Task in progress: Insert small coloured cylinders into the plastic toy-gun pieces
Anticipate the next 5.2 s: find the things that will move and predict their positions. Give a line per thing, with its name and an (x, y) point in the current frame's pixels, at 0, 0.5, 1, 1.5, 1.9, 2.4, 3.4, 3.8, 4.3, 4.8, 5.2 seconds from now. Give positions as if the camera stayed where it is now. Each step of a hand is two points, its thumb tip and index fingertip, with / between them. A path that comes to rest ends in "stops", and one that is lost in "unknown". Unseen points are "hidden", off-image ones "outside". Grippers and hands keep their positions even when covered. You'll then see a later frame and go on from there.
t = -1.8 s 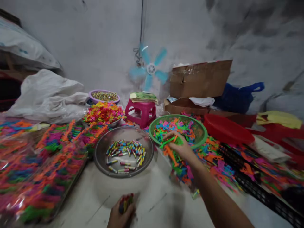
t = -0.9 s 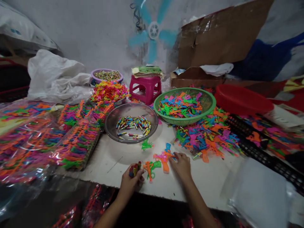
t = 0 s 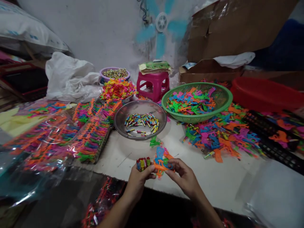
first bunch of coloured cylinders: (143, 164) (146, 166) (149, 171) (145, 168) (142, 167) (145, 166) (147, 168) (141, 163) (143, 166) (143, 168) (145, 172)
blue toy gun: (160, 153) (163, 156) (165, 160) (189, 147) hidden hidden hidden hidden hidden hidden hidden
orange toy gun: (160, 168) (164, 172) (160, 156) (160, 156) (170, 152) (167, 151) (162, 159) (192, 133) hidden hidden hidden
pink toy gun: (166, 151) (166, 151) (166, 151) (166, 151) (166, 151) (165, 147) (158, 156) hidden hidden hidden hidden
green toy gun with orange trigger: (164, 163) (164, 163) (164, 163) (164, 163) (164, 163) (164, 163) (164, 163) (164, 163) (166, 153) (160, 158) (159, 161)
left hand: (155, 165)/(153, 163) (156, 167)/(156, 167) (159, 172)/(158, 169) (155, 167)/(152, 163) (152, 167)/(148, 167) (154, 166)/(152, 164) (158, 171)/(156, 178) (150, 163)/(149, 163) (152, 166)/(151, 163) (153, 167)/(154, 167) (156, 172)/(157, 179)
right hand: (167, 171)/(167, 163) (167, 171)/(164, 167) (162, 164)/(162, 170) (188, 149)/(182, 151) (169, 155)/(170, 155) (168, 157)/(169, 164) (160, 168)/(161, 176) (179, 148)/(183, 145) (165, 161)/(165, 168) (160, 166)/(160, 173) (158, 169)/(157, 176)

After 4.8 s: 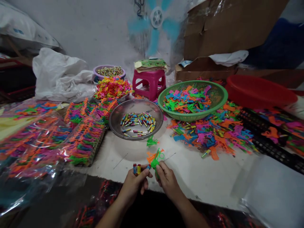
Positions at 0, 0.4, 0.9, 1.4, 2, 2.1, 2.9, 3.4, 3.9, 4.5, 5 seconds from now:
first bunch of coloured cylinders: (140, 169) (141, 174) (135, 168) (134, 166) (138, 166) (141, 169) (146, 174) (154, 149) (152, 148) (161, 173) (158, 174)
green toy gun with orange trigger: (156, 159) (156, 162) (180, 130) hidden hidden hidden hidden hidden hidden hidden hidden
green toy gun: (152, 142) (152, 142) (152, 142) (148, 162) (159, 155) (155, 157) (155, 158) (163, 142) (181, 151) (174, 169) (172, 173)
left hand: (149, 169)/(151, 168) (153, 174)/(153, 181) (146, 166)/(145, 168) (143, 163)/(142, 166) (144, 164)/(144, 163) (147, 167)/(147, 164) (154, 171)/(154, 173) (157, 150)/(158, 150) (159, 148)/(160, 143) (164, 175)/(170, 164) (163, 175)/(168, 168)
right hand: (156, 166)/(157, 174) (155, 170)/(154, 177) (165, 141)/(166, 137) (149, 173)/(152, 174) (157, 160)/(157, 167) (156, 162)/(156, 169) (153, 162)/(152, 169) (184, 130)/(183, 128) (189, 150)/(182, 145) (182, 170)/(173, 162) (180, 173)/(172, 165)

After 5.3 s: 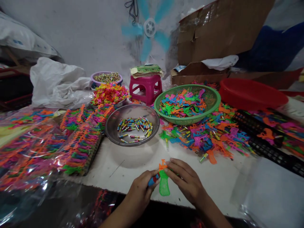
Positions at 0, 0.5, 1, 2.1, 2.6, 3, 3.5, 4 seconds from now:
first bunch of coloured cylinders: (153, 181) (132, 165) (123, 164) (134, 169) (133, 168) hidden hidden hidden
second bunch of coloured cylinders: hidden hidden hidden (151, 151) (141, 175) (139, 173) (142, 172) (140, 166)
left hand: (157, 180)/(161, 170) (135, 161)/(137, 162) (130, 162)/(131, 165) (144, 169)/(146, 165) (140, 165)/(146, 169) (135, 169)/(145, 173) (143, 168)/(147, 171) (143, 165)/(144, 168)
right hand: (176, 173)/(167, 166) (152, 132)/(150, 130) (132, 142)/(134, 140) (146, 156)/(148, 158) (146, 170)/(140, 168) (146, 172)/(141, 169) (145, 169)/(143, 168) (145, 168)/(144, 167)

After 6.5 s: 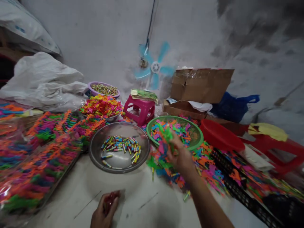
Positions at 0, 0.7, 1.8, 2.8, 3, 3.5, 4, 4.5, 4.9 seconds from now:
second bunch of coloured cylinders: hidden (98, 216) (114, 216) (122, 226) (123, 227) (123, 226) (118, 219) (122, 218) (122, 227)
green toy gun: (166, 134) (136, 190) (148, 197) (147, 207) (146, 207) (158, 194) hidden hidden hidden
green toy gun: hidden (146, 193) (146, 193) (146, 193) (146, 193) (146, 193) (149, 185) (144, 204) (143, 209)
right hand: (167, 150)/(164, 140) (159, 199)/(157, 192) (156, 191)/(157, 185) (144, 206)/(142, 218) (143, 210)/(140, 219) (158, 190)/(154, 200) (144, 187)/(148, 191) (137, 211)/(137, 224) (137, 216)/(134, 226)

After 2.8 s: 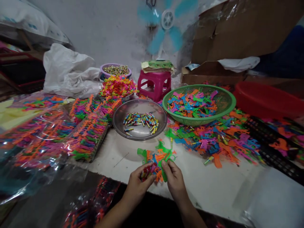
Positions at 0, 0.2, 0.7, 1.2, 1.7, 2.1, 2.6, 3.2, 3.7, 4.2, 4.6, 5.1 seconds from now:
second bunch of coloured cylinders: (146, 172) (147, 173) (146, 173) (143, 169) (145, 168) (146, 173) (139, 165) (144, 164) (146, 165) (149, 170) (150, 168) (134, 164)
green toy gun: (164, 162) (164, 162) (175, 154) hidden hidden hidden hidden hidden hidden hidden hidden hidden
green toy gun: (161, 146) (161, 146) (161, 146) (165, 146) (159, 157) (160, 162) (185, 133) stops
pink toy gun: (155, 168) (155, 168) (155, 168) (155, 168) (155, 168) (155, 168) (155, 168) (164, 152) (157, 157) (158, 161) (159, 160) hidden
left hand: (155, 175)/(154, 164) (155, 176)/(155, 165) (154, 174)/(154, 165) (151, 168)/(151, 166) (153, 168)/(154, 167) (154, 175)/(156, 171) (141, 161)/(144, 161) (149, 164)/(150, 162) (149, 164)/(154, 166) (152, 171)/(157, 170) (153, 171)/(156, 166) (137, 166)/(133, 157)
right hand: (162, 162)/(161, 169) (161, 164)/(160, 170) (175, 152)/(172, 159) (163, 150)/(167, 154) (157, 165)/(157, 172) (157, 168)/(155, 173) (178, 145)/(173, 144) (164, 158)/(163, 166) (156, 165)/(156, 173) (156, 168)/(154, 175) (159, 164)/(158, 171) (155, 183)/(154, 171)

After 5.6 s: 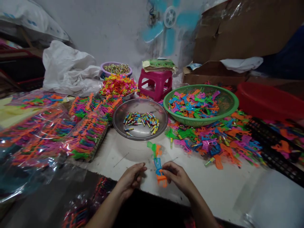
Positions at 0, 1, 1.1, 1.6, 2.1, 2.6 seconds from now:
blue toy gun with orange trigger: (160, 170) (161, 183) (162, 183) (166, 176) (159, 178) (167, 165)
green toy gun with orange trigger: (155, 149) (148, 161) (149, 162) (143, 159) (153, 158) (153, 158)
left hand: (143, 163)/(145, 164) (152, 165)/(149, 173) (153, 165)/(152, 173) (149, 161)/(149, 170) (154, 165)/(151, 165) (154, 167)/(158, 170)
right hand: (162, 170)/(162, 171) (166, 178)/(166, 176) (167, 177)/(166, 175) (169, 174)/(169, 172) (161, 172)/(161, 172) (163, 168)/(161, 169)

